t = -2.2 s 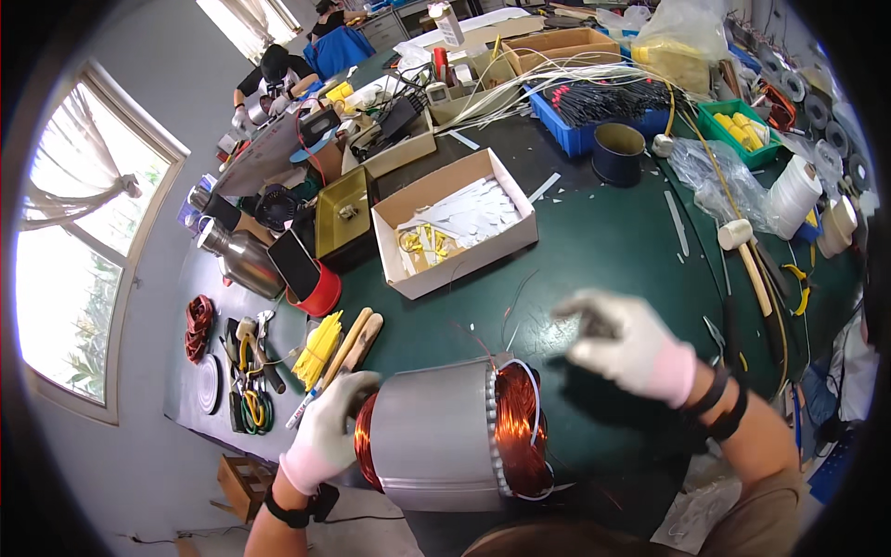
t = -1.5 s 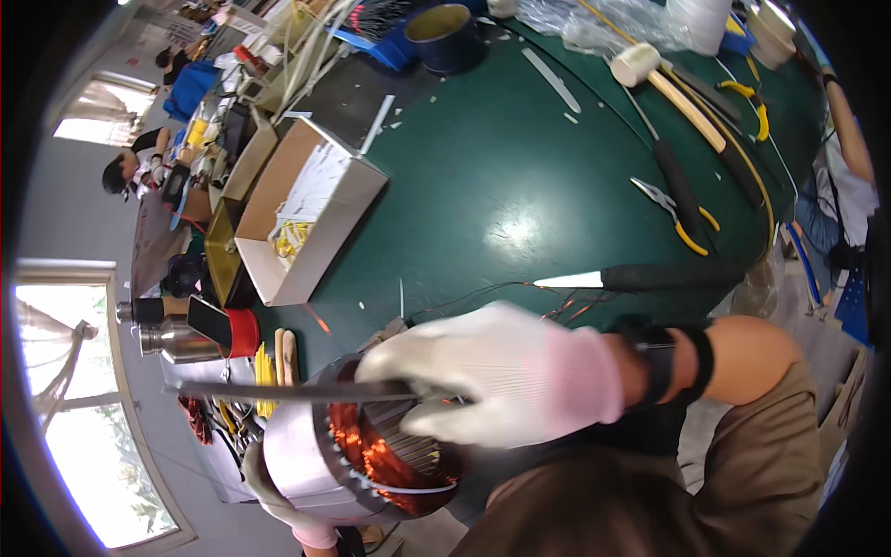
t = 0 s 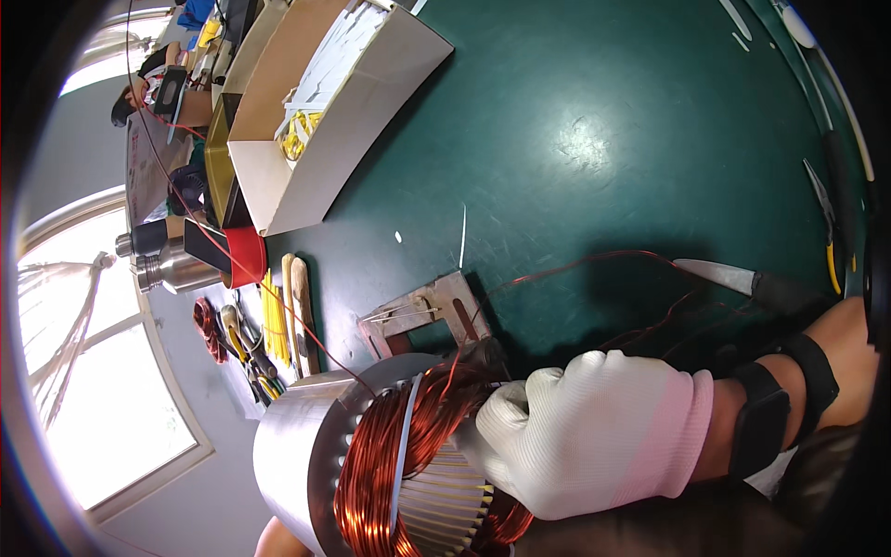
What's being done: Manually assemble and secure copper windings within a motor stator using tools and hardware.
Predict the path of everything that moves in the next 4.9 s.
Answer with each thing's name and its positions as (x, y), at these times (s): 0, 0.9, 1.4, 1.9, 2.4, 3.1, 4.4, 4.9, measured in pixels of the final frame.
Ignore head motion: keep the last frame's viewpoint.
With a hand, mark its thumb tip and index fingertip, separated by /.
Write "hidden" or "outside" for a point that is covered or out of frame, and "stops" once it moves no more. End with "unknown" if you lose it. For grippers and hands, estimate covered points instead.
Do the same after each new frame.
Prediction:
motor stator with copper windings: (383, 460) (385, 406) (382, 463) (382, 463) (382, 463) (391, 456) (385, 448) (372, 447)
flat steel blade with taped handle: (473, 443) (729, 323) (585, 64) (746, 138) (754, 152) stops
black-handled metal rod tool: (833, 146) (833, 146) (833, 146) (833, 146) hidden (613, 419) (505, 451) (446, 451)
left hand: (340, 446)/(320, 423) (382, 395)/(358, 386) (384, 404)/(371, 396) (372, 408)/(363, 396) (321, 427)/(309, 408) (214, 468)/(192, 424) (204, 474)/(192, 430) (203, 451)/(192, 413)
right hand: (497, 451)/(536, 425) (807, 336)/(770, 327) (682, 115)/(637, 66) (761, 186)/(775, 175) (842, 151)/(828, 117) (705, 417)/(665, 395) (603, 472)/(593, 422) (548, 454)/(532, 417)

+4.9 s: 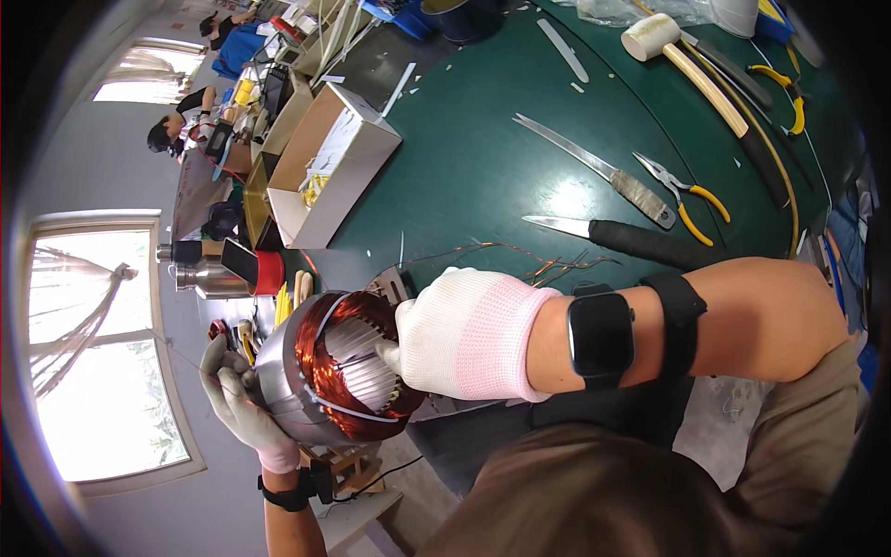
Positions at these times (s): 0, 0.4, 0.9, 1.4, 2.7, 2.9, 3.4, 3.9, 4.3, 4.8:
motor stator with copper windings: (334, 369) (343, 367) (344, 367) (346, 370) (347, 375) (349, 368) (357, 356) (399, 340) (325, 375) (391, 340)
black-handled metal rod tool: (373, 356) (390, 341) (426, 325) (470, 344) (481, 354) (445, 330) (439, 329) hidden hidden hidden
left hand: (220, 364)/(220, 339) (232, 362)/(227, 338) (235, 362)/(229, 337) (234, 370)/(231, 345) (230, 378)/(228, 355) (231, 369)/(233, 344) (270, 384)/(254, 362) (375, 383)/(372, 363) (376, 393)/(354, 369) (374, 392)/(352, 368)
right hand: (432, 358)/(428, 341) (479, 323)/(459, 312) (522, 305)/(469, 302) (542, 336)/(511, 333) (560, 361)/(510, 353) (550, 321)/(499, 315) (508, 321)/(466, 304) (483, 312)/(519, 288) unknown

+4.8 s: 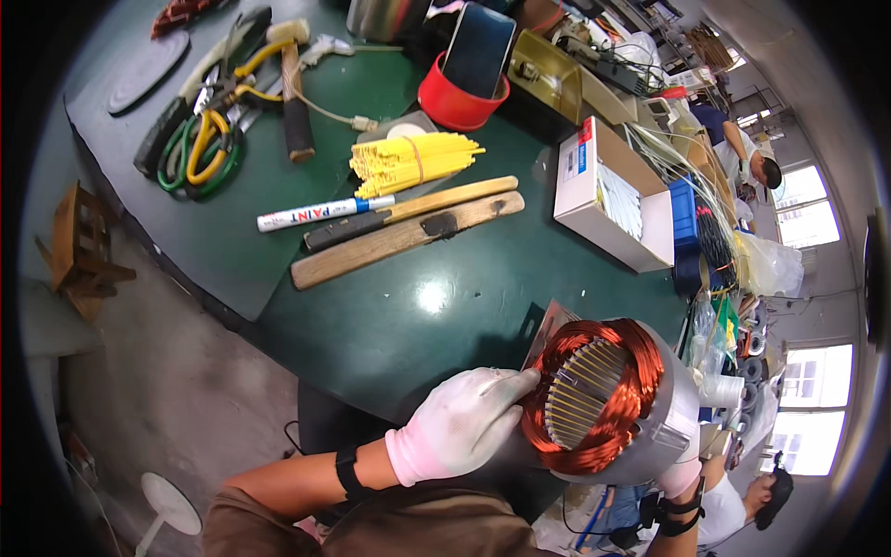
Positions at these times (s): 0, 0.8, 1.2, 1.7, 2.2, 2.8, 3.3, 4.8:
motor stator with copper windings: (608, 401) (629, 415) (629, 415) (629, 415) (629, 415) (608, 396) (612, 400) (634, 417)
black-handled metal rod tool: hidden (662, 438) (662, 438) (662, 438) (662, 438) hidden hidden (629, 410)
yellow slot wedge strip: hidden hidden hidden (608, 516) (580, 534) (558, 383) (556, 372) hidden
left hand: (508, 409)/(534, 375) (356, 162)/(356, 143) (330, 156)/(332, 138) (592, 547)/outside (554, 542)/(575, 526) (530, 380)/(521, 370) (536, 366)/(525, 358) (449, 223)/(442, 227)
right hand: (640, 441)/(653, 416) (603, 488)/(612, 478) (585, 484)/(588, 470) (619, 508)/(607, 502) (589, 542)/(587, 528) (663, 422)/(653, 417) (647, 437)/(650, 424) (635, 419)/(635, 417)

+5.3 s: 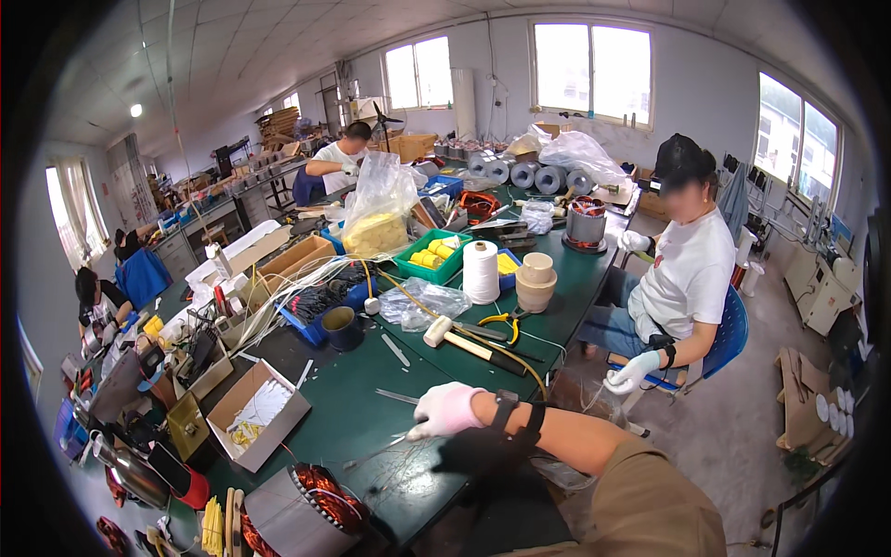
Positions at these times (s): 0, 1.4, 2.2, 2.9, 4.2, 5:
motor stator with copper windings: (302, 517) (302, 517) (302, 517) (304, 517) (296, 519) (370, 481)
black-handled metal rod tool: (393, 444) (402, 442) (385, 422) stops
grey flat metal strip: (395, 350) (395, 350) (395, 350) (395, 348) (278, 553) hidden
wide wooden stick: (238, 519) (257, 533) (252, 546) stops
thin wooden stick with black taped end: (230, 518) (248, 525) (243, 538) stops
left hand: (266, 546)/(269, 551) outside outside outside/(327, 550) outside/(280, 556) (292, 550)/(285, 538)
right hand: (412, 442)/(430, 427) (445, 419)/(437, 409) (428, 432)/(425, 417) (415, 358)/(416, 354) (291, 454)/(283, 449) (314, 428)/(313, 422)

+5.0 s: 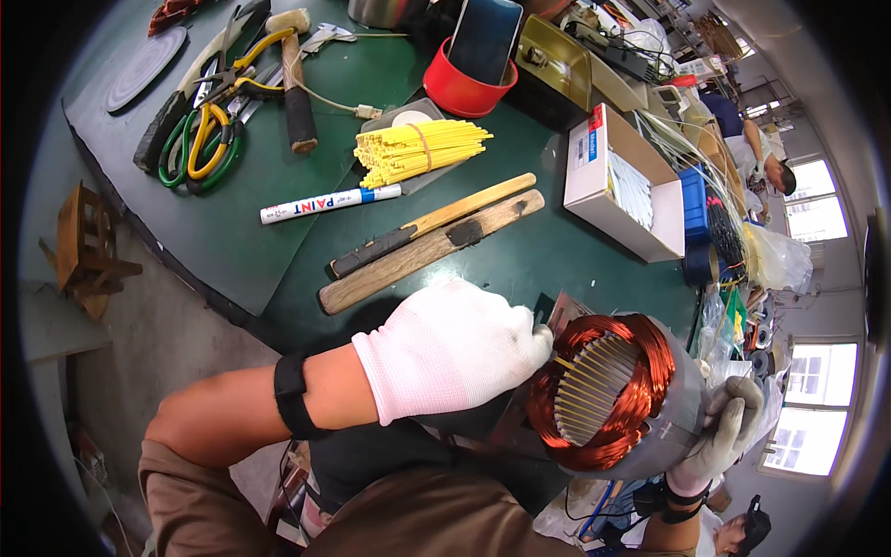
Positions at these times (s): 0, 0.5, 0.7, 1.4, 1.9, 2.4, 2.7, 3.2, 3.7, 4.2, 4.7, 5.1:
motor stator with copper windings: (615, 395) (616, 401) (616, 393) (626, 391) (620, 386) (660, 422) (587, 382) (639, 413) (618, 394) (614, 393) (616, 397) (698, 402)
black-handled metal rod tool: (699, 421) (699, 421) (699, 421) (699, 421) (699, 421) (699, 421) (699, 421) (658, 392) (642, 377) (621, 360) (605, 378) (639, 391)
left hand: (514, 359)/(528, 338) (530, 359)/(523, 349) (532, 361)/(517, 355) (620, 441)/(593, 418) (554, 351)/(558, 313) (544, 312)/(561, 287) (466, 333)/(479, 267) (528, 298)/(544, 281) (577, 344)/(583, 313) (573, 344)/(584, 315) (570, 352)/(583, 325) (530, 356)/(551, 303)
right hand: (735, 398)/(729, 380) (740, 407)/(732, 384) (737, 400)/(728, 380) (704, 411)/(677, 382) (690, 436)/(675, 397) (619, 456)/(618, 444) (609, 463)/(605, 449) (648, 412)/(656, 392) (657, 437)/(662, 431) (639, 432)/(661, 393) (621, 432)/(632, 400) (622, 414)/(637, 404)

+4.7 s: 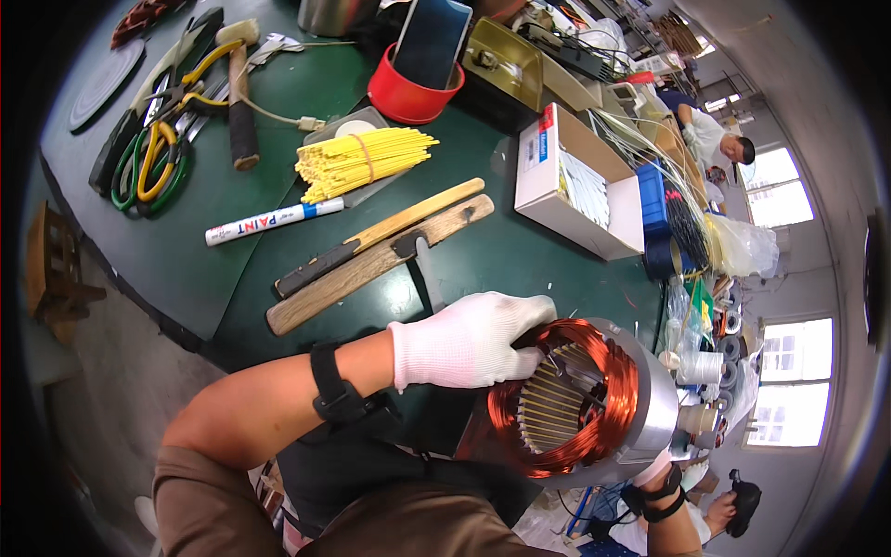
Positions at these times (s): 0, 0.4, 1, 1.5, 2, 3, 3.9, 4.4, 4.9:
motor stator with copper windings: (582, 401) (549, 407) (500, 386) (464, 374) (560, 394) (575, 395) (578, 398) (544, 400) (439, 370)
black-handled metal rod tool: (571, 380) (578, 386) (589, 395) (599, 399) (584, 382) (556, 353) (557, 363) (570, 382) (584, 403)
left hand: (530, 358)/(542, 328) (488, 365)/(507, 308) (532, 376)/(506, 302) (494, 353)/(473, 287) (504, 353)/(519, 303) (519, 356)/(537, 320) (525, 357)/(537, 326) (483, 357)/(495, 296) (487, 333)/(474, 307)
right hand: (593, 433)/(602, 399) (592, 414)/(607, 403) (603, 410)/(606, 404) (616, 412)/(622, 410) (619, 414)/(627, 417) (614, 403)/(625, 387) (604, 403)/(613, 386) (591, 418)/(606, 405) (600, 414)/(606, 411)

